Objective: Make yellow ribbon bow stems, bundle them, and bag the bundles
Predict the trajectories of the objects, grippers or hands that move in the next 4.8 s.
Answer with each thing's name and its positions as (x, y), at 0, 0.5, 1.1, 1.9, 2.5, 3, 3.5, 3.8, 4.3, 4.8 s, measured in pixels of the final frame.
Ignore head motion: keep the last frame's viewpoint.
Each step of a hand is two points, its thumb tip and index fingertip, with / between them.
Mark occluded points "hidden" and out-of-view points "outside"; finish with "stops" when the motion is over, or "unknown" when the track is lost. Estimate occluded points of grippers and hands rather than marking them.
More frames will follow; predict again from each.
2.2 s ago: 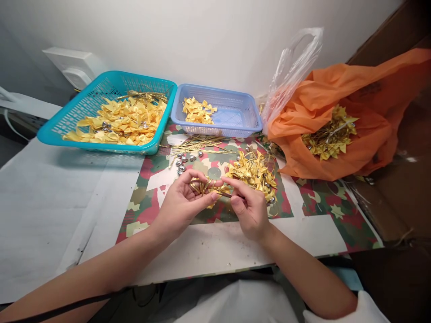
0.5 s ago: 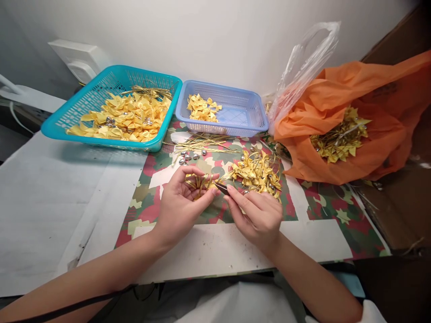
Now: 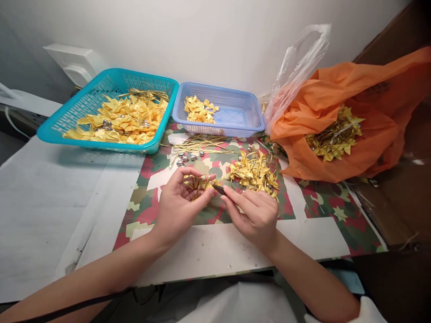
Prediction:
thread snips with pink handles: (222, 190) (246, 187) (239, 191) (249, 188) (300, 187) (281, 192) (269, 185) (234, 207) (251, 183) (233, 200)
bunch of yellow ribbon bows with gold loops: (200, 185) (211, 190) (221, 200) (209, 193) (207, 188) (210, 190) (210, 189) (209, 190) (211, 194) (208, 198)
yellow ribbon bow with bell and gold loop: hidden (242, 204) (242, 204) (242, 204) (243, 201) (223, 201) (221, 199) (218, 199) (222, 198) (215, 196)
left hand: (217, 187)/(200, 179) (223, 197)/(208, 183) (226, 209)/(223, 184) (211, 182)/(205, 182) (228, 199)/(228, 196) (231, 205)/(225, 214) (226, 201)/(218, 217) (227, 202)/(224, 218) (228, 202)/(221, 217) (222, 205)/(215, 219)
right hand: (225, 197)/(224, 188) (236, 187)/(238, 189) (234, 196)/(233, 193) (253, 195)/(267, 198) (249, 185)/(278, 198) (233, 196)/(259, 206) (251, 189)/(250, 186) (223, 208)/(221, 199) (239, 193)/(233, 185) (233, 203)/(238, 206)

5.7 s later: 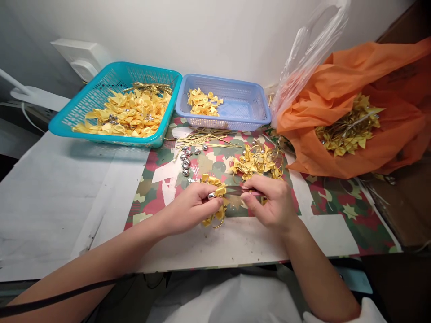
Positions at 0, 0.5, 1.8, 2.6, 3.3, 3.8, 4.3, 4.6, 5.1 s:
thread snips with pink handles: (241, 191) (282, 201) (273, 162) (220, 227) (218, 182) (290, 178) (259, 190) (296, 170) (258, 172)
bunch of yellow ribbon bows with gold loops: (211, 196) (211, 195) (203, 193) (195, 172) (204, 169) (203, 166) (202, 162) (204, 163) (206, 177)
yellow ribbon bow with bell and gold loop: (219, 191) (220, 188) (221, 187) (203, 205) (211, 177) hidden hidden hidden hidden
yellow ribbon bow with bell and gold loop: hidden hidden hidden hidden hidden hidden hidden (273, 195) (226, 185)
left hand: (224, 204)/(208, 210) (220, 180)/(211, 201) (216, 174)/(204, 190) (198, 157)/(199, 156) (210, 167)/(211, 151) (197, 157)/(193, 146) (196, 159)/(189, 144) (212, 175)/(213, 166) (226, 188)/(226, 184)
right hand: (242, 193)/(249, 199) (240, 189)/(263, 204) (236, 170)/(258, 178) (206, 218)/(222, 224) (211, 183)/(219, 191) (252, 165)/(280, 188) (247, 189)/(252, 190) (271, 162)/(273, 174) (227, 169)/(235, 184)

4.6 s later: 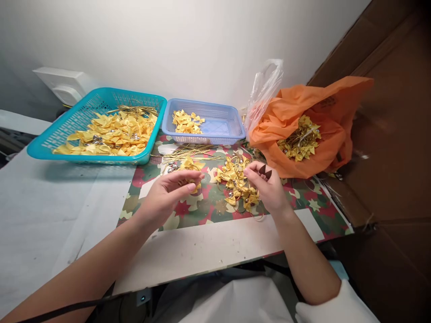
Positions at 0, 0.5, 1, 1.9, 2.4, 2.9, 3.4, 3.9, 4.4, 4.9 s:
thread snips with pink handles: (264, 174) (234, 177) (234, 174) (230, 189) (229, 182) (211, 187) (211, 185) (210, 187) (212, 183) (220, 177)
bunch of yellow ribbon bows with gold loops: (191, 174) (194, 187) (197, 192) (199, 195) (197, 195) stops
yellow ribbon bow with bell and gold loop: (250, 196) (210, 190) (207, 198) (208, 191) (206, 189) (202, 188) stops
left hand: (199, 184)/(199, 176) (212, 195)/(211, 191) (211, 198)/(211, 193) (214, 194)/(207, 190) (209, 188)/(199, 190) (204, 187)/(204, 181) (205, 186)/(204, 181) (205, 188)/(204, 182) (205, 187)/(204, 181) (197, 186)/(205, 179)
right hand: (245, 169)/(248, 179) (210, 176)/(218, 189) (211, 172)/(215, 183) (207, 188)/(211, 194) (220, 188)/(218, 181) (210, 190)/(212, 193) (211, 188)/(213, 192) (209, 188)/(211, 192) (213, 184)/(213, 190) (222, 179)/(220, 186)

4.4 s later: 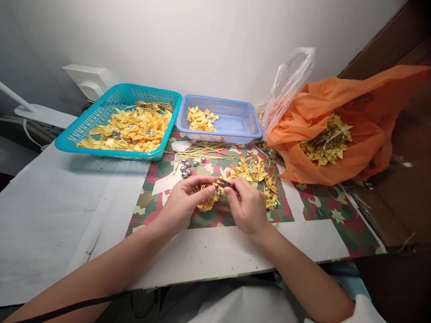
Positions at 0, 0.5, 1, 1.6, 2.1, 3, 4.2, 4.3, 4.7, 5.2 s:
thread snips with pink handles: (225, 184) (234, 179) (231, 189) (227, 191) (227, 192) (227, 192) (232, 208) (231, 209) (247, 181) (262, 187)
bunch of yellow ribbon bows with gold loops: (207, 196) (208, 196) (207, 195) (205, 193) (206, 195) (206, 195) (211, 194) (211, 194) (212, 189) (213, 193)
left hand: (219, 188)/(217, 182) (210, 187)/(218, 180) (221, 191)/(221, 180) (221, 197)/(224, 185) (221, 198)/(224, 184) (221, 199)/(225, 186) (222, 188)/(219, 176) (224, 191)/(221, 178) (215, 182)/(210, 169) (223, 190)/(224, 182)
right hand: (226, 186)/(226, 192) (237, 181)/(234, 188) (229, 191)/(231, 190) (227, 194)/(230, 190) (227, 195)/(229, 190) (228, 194)/(230, 192) (230, 200)/(216, 204) (227, 200)/(216, 207) (244, 182)/(241, 178) (247, 180)/(246, 189)

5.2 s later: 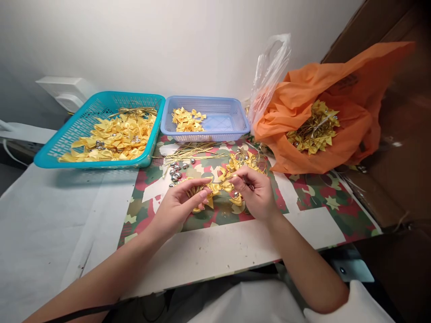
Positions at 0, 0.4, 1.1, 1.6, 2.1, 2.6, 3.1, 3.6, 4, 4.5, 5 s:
thread snips with pink handles: (248, 183) (241, 190) (243, 181) (244, 173) (237, 191) (220, 203) (213, 190) stops
bunch of yellow ribbon bows with gold loops: (201, 195) (202, 195) (203, 197) (194, 191) (188, 190) stops
left hand: (211, 190)/(213, 182) (216, 196)/(214, 187) (213, 195)/(214, 185) (213, 195)/(213, 187) (202, 185)/(200, 186) (206, 191)/(200, 195) stops
right hand: (231, 178)/(233, 187) (223, 187)/(227, 197) (229, 177)/(230, 190) (230, 181)/(232, 171) (208, 210)/(222, 185) (216, 214)/(212, 201) (211, 195)/(211, 187) (212, 193)/(213, 187) stops

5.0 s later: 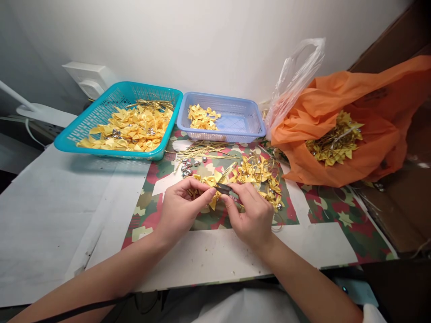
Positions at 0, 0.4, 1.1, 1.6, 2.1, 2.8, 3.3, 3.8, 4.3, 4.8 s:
thread snips with pink handles: (226, 190) (226, 189) (226, 191) (257, 191) (252, 188) (232, 195) (233, 191) (234, 192) (236, 191) (238, 190)
bunch of yellow ribbon bows with gold loops: (203, 191) (204, 191) (205, 191) (206, 189) (211, 196) (207, 196) (203, 187) (205, 187) stops
left hand: (218, 190)/(210, 194) (219, 191)/(211, 195) (219, 191)/(212, 196) (219, 191)/(208, 193) (223, 202)/(225, 206) (220, 190)/(211, 189) (223, 194)/(216, 196) (226, 196)/(217, 198) (223, 192)/(215, 194) (218, 186)/(211, 189)
right hand: (226, 194)/(226, 188) (226, 194)/(226, 188) (226, 193)/(226, 192) (235, 190)/(240, 180) (233, 189)/(232, 183) (229, 198)/(228, 200) (230, 194)/(231, 198) (229, 193)/(232, 201) (230, 192)/(233, 201) (226, 195)/(236, 197)

